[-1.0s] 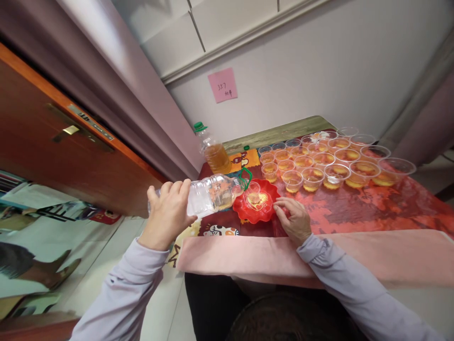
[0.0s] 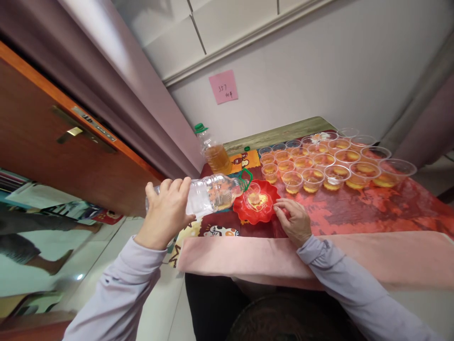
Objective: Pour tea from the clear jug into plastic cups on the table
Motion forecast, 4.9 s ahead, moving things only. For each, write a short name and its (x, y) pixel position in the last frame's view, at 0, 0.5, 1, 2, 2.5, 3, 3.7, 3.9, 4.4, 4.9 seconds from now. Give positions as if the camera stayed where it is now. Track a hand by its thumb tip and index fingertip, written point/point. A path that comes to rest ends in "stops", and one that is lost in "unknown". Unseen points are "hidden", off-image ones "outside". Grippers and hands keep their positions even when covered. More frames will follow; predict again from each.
clear plastic jug with green handle: (207, 195) (207, 195) (207, 192) (210, 185) (213, 179) (218, 171) (220, 165) (205, 170) (206, 185) (208, 189)
left hand: (189, 212)/(193, 183) (188, 210)/(193, 181) (188, 207)/(195, 179) (190, 195)/(205, 171) (200, 181)/(219, 166) (221, 161)/(232, 157) (211, 161)/(227, 148) (199, 186)/(187, 160) (222, 196)/(203, 192) (219, 200)/(202, 195)
right hand: (276, 207)/(273, 208) (276, 207)/(274, 208) (276, 207)/(274, 208) (276, 208)/(274, 209) (275, 208)/(273, 209) (275, 209)/(272, 211) (275, 209)/(272, 209) (276, 209)/(273, 208) (285, 245)/(285, 247) (287, 255)/(289, 250)

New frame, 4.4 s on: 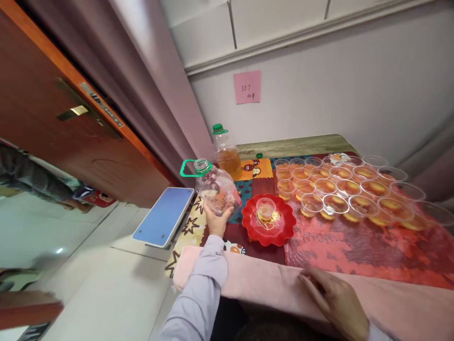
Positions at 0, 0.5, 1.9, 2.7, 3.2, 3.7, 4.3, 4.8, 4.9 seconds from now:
clear plastic cup: (266, 211) (266, 211) (266, 211) (263, 210) (288, 214) (345, 228) (341, 231) stops
right hand: (302, 277)/(299, 277) (301, 286)/(302, 280) (303, 278)/(305, 282) (259, 214)/(262, 197) (280, 215)/(290, 197) (336, 225)/(354, 211) (286, 232)/(290, 230) (282, 223)/(285, 230) (280, 222)/(284, 230)

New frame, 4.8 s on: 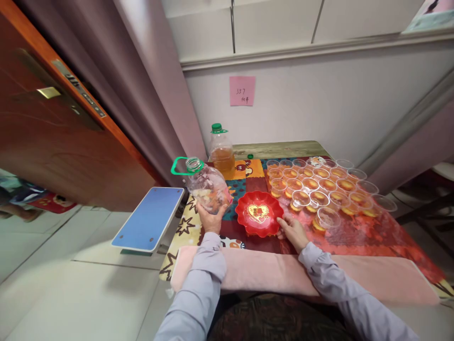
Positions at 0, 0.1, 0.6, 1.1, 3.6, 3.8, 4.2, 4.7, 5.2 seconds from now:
clear plastic jug with green handle: (207, 189) (204, 189) (211, 187) (210, 186) hidden (206, 184) (208, 185) (210, 186) (208, 177)
red scalloped plate: (259, 213) (258, 213) (258, 213) (257, 213) (343, 190) (346, 189) (264, 207) (260, 210) (260, 210)
right hand: (276, 217)/(278, 223) (274, 216)/(277, 223) (274, 218)/(276, 219) (272, 218)/(279, 223) (367, 210)/(367, 212) (370, 208)/(370, 209) (281, 217)/(287, 223) (273, 219)/(278, 222) (277, 220)/(281, 219)

